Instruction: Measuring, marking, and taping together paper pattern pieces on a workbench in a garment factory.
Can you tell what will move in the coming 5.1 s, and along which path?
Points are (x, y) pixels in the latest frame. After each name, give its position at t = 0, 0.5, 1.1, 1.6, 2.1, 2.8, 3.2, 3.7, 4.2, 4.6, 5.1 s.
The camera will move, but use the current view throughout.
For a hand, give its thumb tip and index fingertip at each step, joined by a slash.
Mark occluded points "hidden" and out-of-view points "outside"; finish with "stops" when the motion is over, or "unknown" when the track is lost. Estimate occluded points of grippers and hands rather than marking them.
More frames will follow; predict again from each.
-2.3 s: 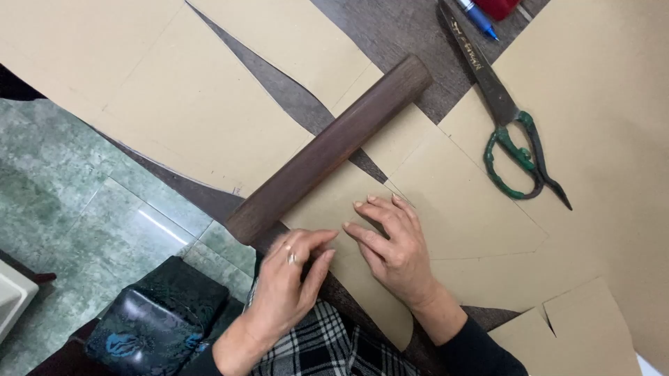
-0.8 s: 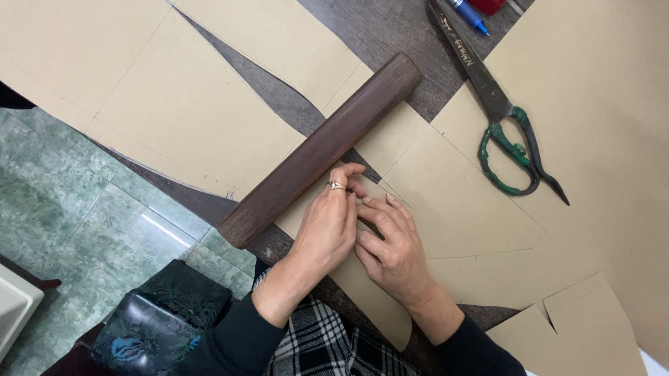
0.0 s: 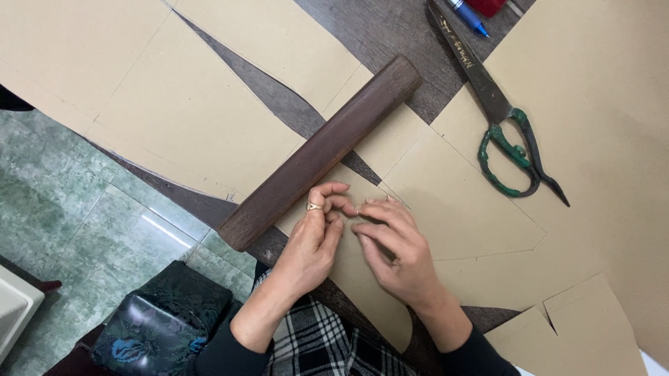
short piece of clear tape: (354, 218) (353, 218) (380, 214) (404, 195) (386, 192) (370, 192) (372, 191) (372, 191) (379, 186) (375, 191) (363, 194)
left hand: (339, 221)/(347, 187) (338, 225)/(346, 193) (346, 232)/(345, 198) (345, 236)/(356, 200) (352, 237)/(362, 206) stops
right hand: (361, 233)/(351, 228) (359, 219)/(355, 214) (383, 217)/(380, 218) (411, 201)/(405, 206) (393, 205)/(392, 205) (371, 195)/(373, 203) (374, 193)/(375, 200) (374, 191)/(377, 198) (387, 196)/(389, 203) (389, 196)/(390, 199) (370, 188)/(387, 195)

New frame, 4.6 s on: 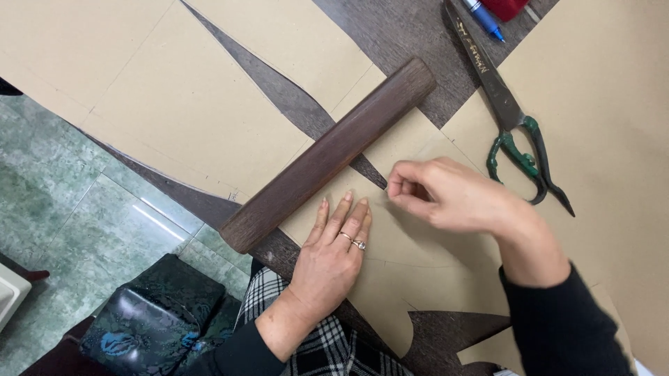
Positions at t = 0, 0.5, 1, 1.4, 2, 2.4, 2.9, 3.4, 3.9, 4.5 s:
short piece of clear tape: (384, 195) (371, 198) (370, 194) (371, 192) (371, 192) (373, 192) (372, 193) (374, 192) hidden hidden
left hand: (359, 238)/(370, 212) (358, 237)/(368, 211) (358, 236)/(369, 210) (358, 237)/(370, 210) (358, 238)/(370, 214) (360, 240)/(374, 214) (358, 241)/(371, 218) (358, 241)/(370, 217) (361, 241)/(371, 214) (344, 240)/(365, 216)
right hand: (398, 201)/(399, 204) (378, 191)/(396, 200) (379, 189)/(392, 194) (379, 185)/(389, 190) (377, 185)/(389, 190) (379, 186)/(392, 191) (378, 189)/(388, 192) (380, 184)/(391, 180) (385, 220)/(370, 188) (395, 227)/(372, 196)

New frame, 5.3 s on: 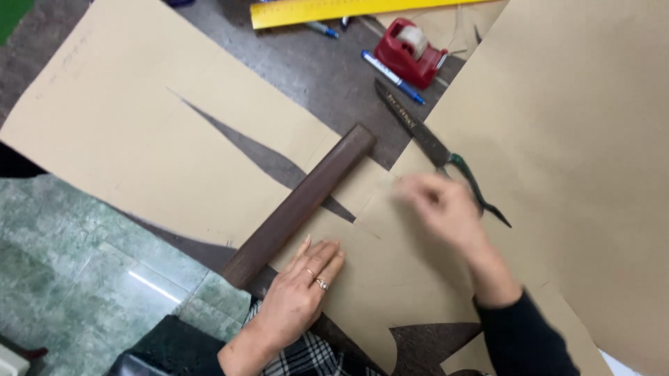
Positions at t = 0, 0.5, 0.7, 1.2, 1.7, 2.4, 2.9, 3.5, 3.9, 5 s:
long strip of clear tape: hidden hidden hidden (466, 88) (461, 100) (476, 100) (385, 204) (339, 271) (334, 269) (329, 258)
left hand: (331, 277)/(343, 254) (386, 75)/(417, 24) (390, 73)/(419, 27) (400, 76)/(416, 34) (445, 64)/(458, 53) (446, 57)/(465, 57) (353, 206)/(352, 204) (314, 288)/(315, 284) (311, 290)/(310, 287) (310, 281)/(304, 264)
right hand: (404, 192)/(397, 189) (436, 50)/(428, 61) (427, 57)/(424, 63) (485, 101)/(489, 110) (471, 106)/(474, 109) (494, 107)/(498, 104) (417, 210)/(414, 162) (365, 266)/(355, 242) (358, 261)/(354, 255) (351, 234)/(351, 221)

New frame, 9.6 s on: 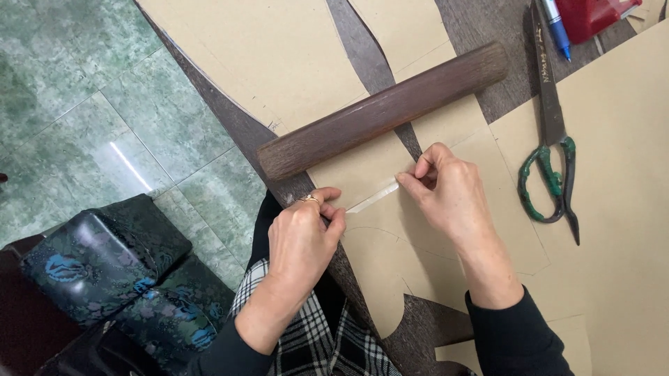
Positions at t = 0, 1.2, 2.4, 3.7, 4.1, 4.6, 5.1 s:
long strip of clear tape: (372, 197) (373, 198) (369, 202) (370, 203) (375, 213) stops
left hand: (338, 216)/(337, 198) (340, 214)/(338, 201) (343, 217)/(342, 202) (343, 216)/(337, 197) (347, 228)/(361, 210) (328, 259)/(340, 220) (322, 260)/(333, 224)
right hand: (407, 182)/(421, 178) (401, 180)/(416, 177) (364, 206)/(391, 178) (349, 205)/(389, 179) (378, 200)/(387, 181) (369, 216)/(375, 189) (398, 208)/(399, 179)

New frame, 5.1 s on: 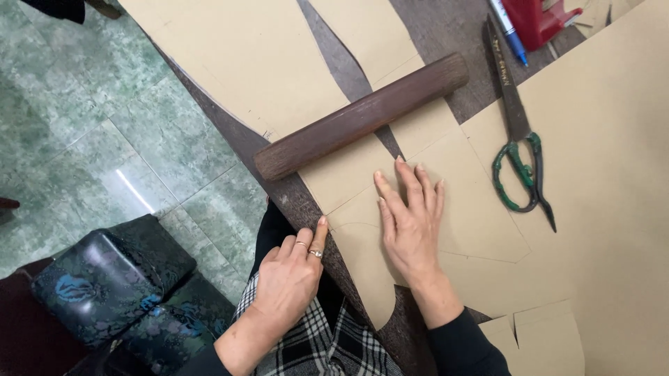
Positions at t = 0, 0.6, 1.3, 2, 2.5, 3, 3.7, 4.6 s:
left hand: (313, 253)/(321, 218) (356, 230)/(350, 192) (346, 226)/(336, 193) (301, 218)/(306, 195) (320, 223)/(329, 204) (390, 220)/(395, 174) (386, 216)/(398, 176) (367, 206)/(385, 180)
right hand: (379, 201)/(378, 174) (390, 221)/(386, 195) (348, 226)/(362, 186) (349, 220)/(353, 192) (356, 227)/(349, 212) (524, 179)/(552, 153) (519, 187)/(539, 147) (557, 213)/(566, 194)

